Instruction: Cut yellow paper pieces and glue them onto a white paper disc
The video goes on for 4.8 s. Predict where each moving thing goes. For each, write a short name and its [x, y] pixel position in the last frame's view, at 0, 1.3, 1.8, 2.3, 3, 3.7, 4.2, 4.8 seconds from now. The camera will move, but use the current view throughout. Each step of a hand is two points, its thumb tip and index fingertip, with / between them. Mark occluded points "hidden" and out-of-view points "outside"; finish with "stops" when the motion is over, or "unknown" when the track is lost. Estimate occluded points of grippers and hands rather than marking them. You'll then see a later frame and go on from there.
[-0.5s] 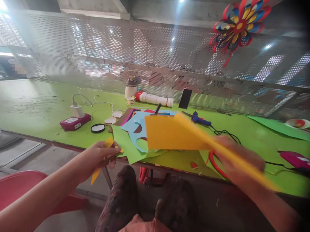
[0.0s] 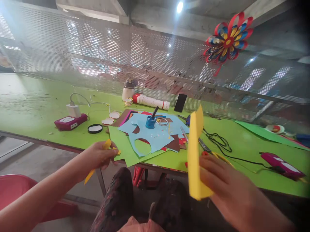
large yellow paper sheet: [196, 155] hidden hidden [193, 173] [162, 176] [163, 172] [165, 167] [147, 165]
yellow paper strip: [107, 146] [118, 149] [128, 136] [127, 131] [127, 125] [125, 125] [124, 127] [125, 128]
light blue paper with round cutouts: [149, 134] [149, 134] [151, 132] [150, 129] [150, 126] [148, 126] [147, 126] [153, 123]
left hand: [122, 150]/[115, 154] [131, 129]/[130, 127] [136, 119]/[136, 121] unknown

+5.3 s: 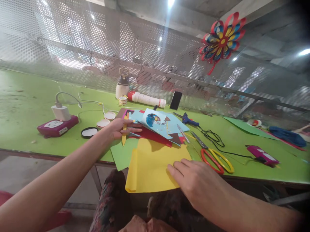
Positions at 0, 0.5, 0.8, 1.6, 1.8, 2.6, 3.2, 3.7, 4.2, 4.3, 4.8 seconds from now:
large yellow paper sheet: [156, 165] [150, 178] [144, 163] [144, 148] [145, 140] [146, 146] [155, 153] [166, 153] stops
yellow paper strip: [124, 129] [125, 127] [125, 126] [124, 128] [123, 129] [123, 129] [114, 113] [125, 117] [130, 109] [131, 107] [158, 113]
light blue paper with round cutouts: [156, 124] [156, 125] [155, 126] [155, 125] [154, 124] [151, 125] [157, 133] stops
right hand: [182, 182]/[174, 183] [179, 193]/[164, 177] [167, 183]/[157, 169] [162, 158]/[159, 160] [163, 150]/[160, 152] [162, 150]/[161, 150] [166, 158]/[162, 151] [207, 152]/[202, 151] [219, 150]/[212, 150] [216, 151]/[211, 150] [210, 155]/[205, 144]

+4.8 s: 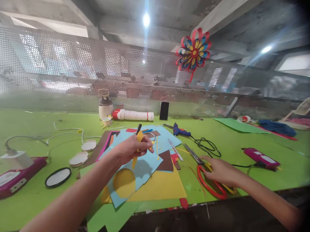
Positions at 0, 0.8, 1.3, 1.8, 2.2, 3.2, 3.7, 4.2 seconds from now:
yellow paper strip: [139, 139] [136, 139] [140, 142] [142, 144] [141, 144] [131, 137] [127, 130] [132, 129]
scissors with red and yellow handles: [204, 168] [190, 135] [165, 139] [165, 144] [168, 141] [166, 137] [161, 149] [162, 147]
left hand: [154, 145]/[150, 145] [153, 144]/[148, 146] [154, 147]/[152, 151] [153, 141]/[154, 151] [156, 144]/[152, 152] [145, 133]/[142, 141] [146, 124]/[146, 132] [149, 123]/[151, 132]
right hand: [208, 172]/[200, 158] [186, 147]/[181, 140] [157, 144]/[158, 138] [157, 149]/[158, 139] [159, 146]/[162, 135] [159, 143]/[158, 139] [160, 152]/[151, 152] [162, 149]/[152, 150]

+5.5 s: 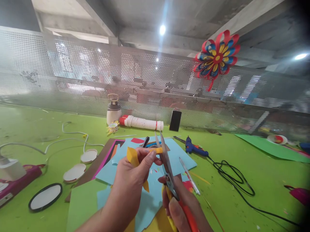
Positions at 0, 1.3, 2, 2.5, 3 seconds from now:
yellow paper strip: [134, 157] [131, 154] [132, 155] [132, 154] [131, 150]
scissors with red and yellow handles: [171, 186] [175, 192] [174, 192] [175, 191] [179, 183]
left hand: [157, 151]/[156, 161] [152, 154]/[149, 159] [151, 156]/[148, 160] [152, 156]/[149, 161] [153, 149]/[150, 155]
right hand: [172, 195]/[157, 185] [177, 198]/[157, 190] [179, 212]/[159, 191] [179, 208]/[159, 192] [184, 196]/[165, 185]

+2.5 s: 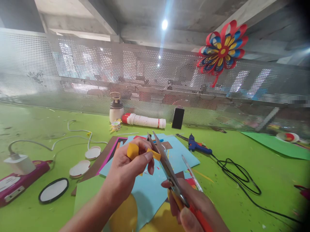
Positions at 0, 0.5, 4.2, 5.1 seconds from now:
yellow paper strip: [133, 151] [132, 146] [142, 162] [143, 163]
scissors with red and yellow handles: [176, 188] [181, 180] hidden [175, 188]
left hand: [153, 153]/[150, 158] [154, 146]/[151, 152] [159, 158]/[159, 171] [160, 158]/[159, 171]
right hand: [181, 204]/[160, 188] [185, 193]/[166, 181] unknown

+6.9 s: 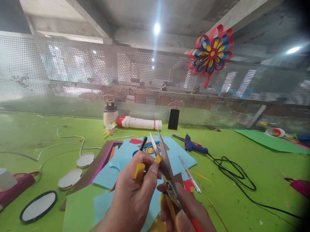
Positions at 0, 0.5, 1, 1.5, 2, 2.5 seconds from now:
yellow paper strip: [140, 171] [140, 170] [141, 169] [160, 178] [157, 173] [154, 171]
scissors with red and yellow handles: hidden hidden [179, 184] [200, 167] [198, 169] [197, 172]
left hand: [155, 163]/[157, 176] [155, 163]/[157, 174] [158, 162]/[158, 176] [181, 187]/[173, 198] [178, 179]/[170, 190] [175, 175]/[168, 185]

